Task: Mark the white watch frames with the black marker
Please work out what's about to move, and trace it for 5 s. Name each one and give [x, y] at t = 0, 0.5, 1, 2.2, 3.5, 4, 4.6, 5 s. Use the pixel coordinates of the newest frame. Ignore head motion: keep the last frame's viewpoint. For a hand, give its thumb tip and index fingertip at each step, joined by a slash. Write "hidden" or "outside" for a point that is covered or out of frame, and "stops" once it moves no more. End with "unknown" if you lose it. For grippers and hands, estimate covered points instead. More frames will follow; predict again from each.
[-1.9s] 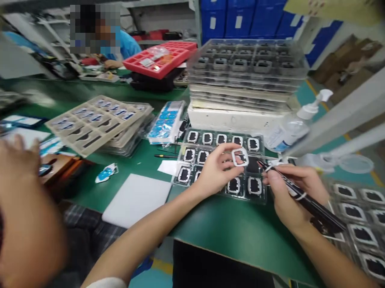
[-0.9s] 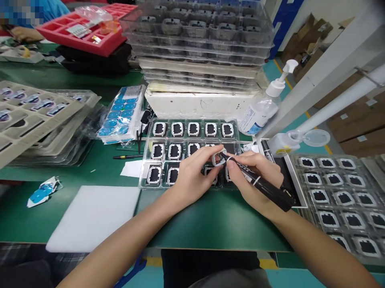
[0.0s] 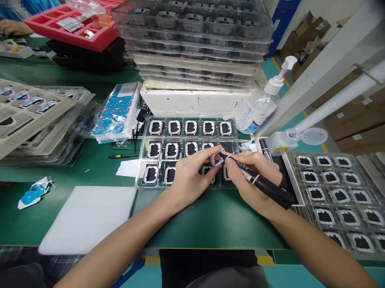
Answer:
black marker: [259, 182] [259, 181] [258, 181] [259, 182] [269, 197] [267, 198] [258, 186] [256, 185]
left hand: [217, 163]/[223, 149] [219, 164]/[222, 149] [219, 164]/[223, 150] [219, 165]/[222, 150] [224, 174]/[220, 147] [225, 173]/[221, 147] [223, 166]/[223, 150] [223, 166]/[224, 150]
right hand: [229, 161]/[230, 162] [229, 160]/[231, 163] [229, 161]/[231, 165] [228, 162]/[233, 166] [233, 171]/[238, 170] [231, 172]/[236, 170] [230, 165]/[230, 164] [230, 163]/[230, 164]

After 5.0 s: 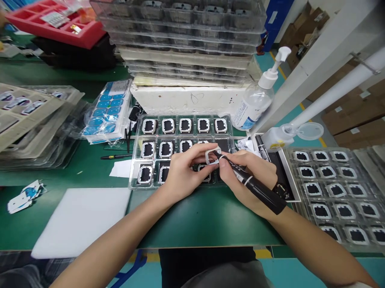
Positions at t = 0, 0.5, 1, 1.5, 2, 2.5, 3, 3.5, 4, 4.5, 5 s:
black marker: [250, 182] [250, 181] [249, 182] [248, 182] [255, 186] [259, 191] [250, 182] [239, 182] [242, 184] stops
white watch frame: [213, 156] [213, 156] [212, 158] [211, 159] [212, 156] [213, 155] [212, 154] [208, 150] [204, 148] [208, 152] [208, 154]
left hand: [217, 164]/[218, 147] [216, 165]/[218, 148] [215, 165]/[217, 150] [214, 164]/[218, 150] [220, 171]/[216, 148] [220, 171]/[217, 145] [219, 165]/[216, 144] [212, 160]/[212, 141] [210, 159]/[209, 138] [211, 162]/[213, 142] [208, 159]/[215, 145]
right hand: [223, 160]/[222, 162] [222, 160]/[222, 161] [221, 162]/[223, 164] [222, 163]/[221, 163] [223, 166]/[223, 166] [225, 169]/[226, 165] [221, 162]/[224, 161] [216, 166]/[216, 156] [210, 175]/[211, 162] [217, 167]/[220, 160] [217, 167]/[219, 162]

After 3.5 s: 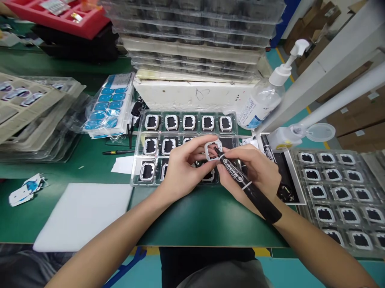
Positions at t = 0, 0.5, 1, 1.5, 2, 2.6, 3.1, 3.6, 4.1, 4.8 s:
black marker: [247, 185] [251, 187] [251, 185] [251, 184] [251, 183] [252, 182] [253, 183] [255, 184] [262, 197] [257, 186]
left hand: [217, 160]/[218, 139] [215, 158]/[215, 137] [216, 161]/[219, 141] [213, 159]/[221, 144] [213, 159]/[221, 144] [213, 160]/[220, 145] [213, 161]/[220, 145] [214, 162]/[220, 145] [221, 170]/[219, 143] [218, 164]/[223, 145]
right hand: [222, 166]/[223, 157] [216, 175]/[219, 163] [223, 168]/[228, 161] [222, 167]/[226, 163] [223, 166]/[226, 162] [224, 165]/[228, 164] [225, 165]/[227, 164] [225, 167]/[228, 166] [225, 174]/[228, 172] [226, 166]/[227, 163]

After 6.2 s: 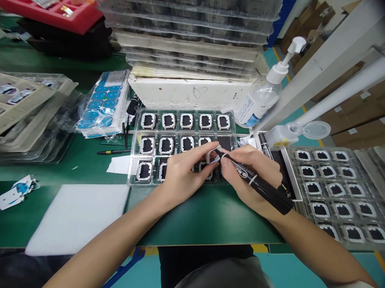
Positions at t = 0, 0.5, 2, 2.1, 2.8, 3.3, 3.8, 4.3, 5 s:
black marker: [253, 181] [251, 177] [270, 195] [270, 195] [265, 191] [262, 189] [264, 191] [268, 208] [266, 208]
left hand: [214, 160]/[221, 146] [213, 160]/[220, 145] [222, 172]/[220, 144] [222, 172]/[220, 144] [222, 171]/[221, 145] [215, 167]/[221, 148] [216, 166]/[219, 147] [222, 173]/[218, 153] [223, 177]/[218, 146]
right hand: [224, 161]/[227, 162] [225, 160]/[228, 163] [229, 170]/[232, 171] [229, 171]/[233, 171] [229, 168]/[231, 171] [227, 166]/[229, 168] [227, 168]/[230, 170] [228, 180]/[232, 180] [227, 178]/[232, 179]

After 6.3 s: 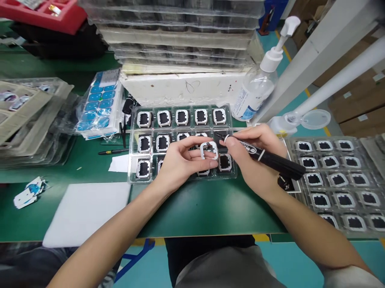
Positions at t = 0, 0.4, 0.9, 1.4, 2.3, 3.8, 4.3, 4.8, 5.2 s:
black marker: [262, 156] [276, 146] [278, 156] [266, 161] [260, 173] [252, 179] [248, 179] [245, 180] [245, 179]
white watch frame: [209, 151] [218, 141] [220, 138] stops
white watch frame: [144, 119] [144, 119] [144, 119] [142, 116] [200, 147] [205, 155] stops
left hand: [220, 168]/[213, 141] [224, 153]/[223, 133] [213, 138]/[206, 118] [151, 119]/[143, 113] [213, 158]/[205, 134] [215, 162]/[212, 145] [213, 161]/[210, 143] [210, 162]/[210, 143] [208, 161]/[211, 143]
right hand: [226, 140]/[234, 141] [247, 125]/[254, 132] [242, 133]/[248, 135] [230, 141]/[237, 140] [225, 155]/[229, 152] [220, 160]/[219, 164] [218, 160]/[218, 163] [215, 163]/[215, 163] [215, 161]/[215, 160]

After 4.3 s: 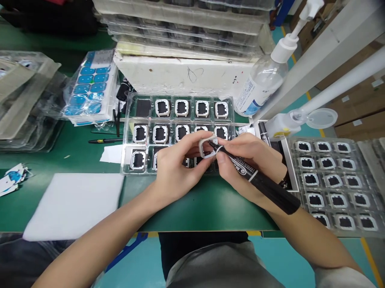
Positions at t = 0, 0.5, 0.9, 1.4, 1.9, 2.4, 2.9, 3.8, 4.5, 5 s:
black marker: [254, 176] [250, 177] [250, 176] [251, 175] [252, 174] [253, 176] [253, 177] [254, 176] [263, 180] [264, 181]
left hand: [215, 156]/[213, 136] [211, 157]/[213, 136] [209, 156]/[214, 137] [210, 156]/[213, 139] [208, 157]/[212, 139] [211, 158]/[211, 140] [212, 158]/[212, 141] [211, 158]/[212, 141] [222, 167]/[214, 139] [225, 171]/[213, 138]

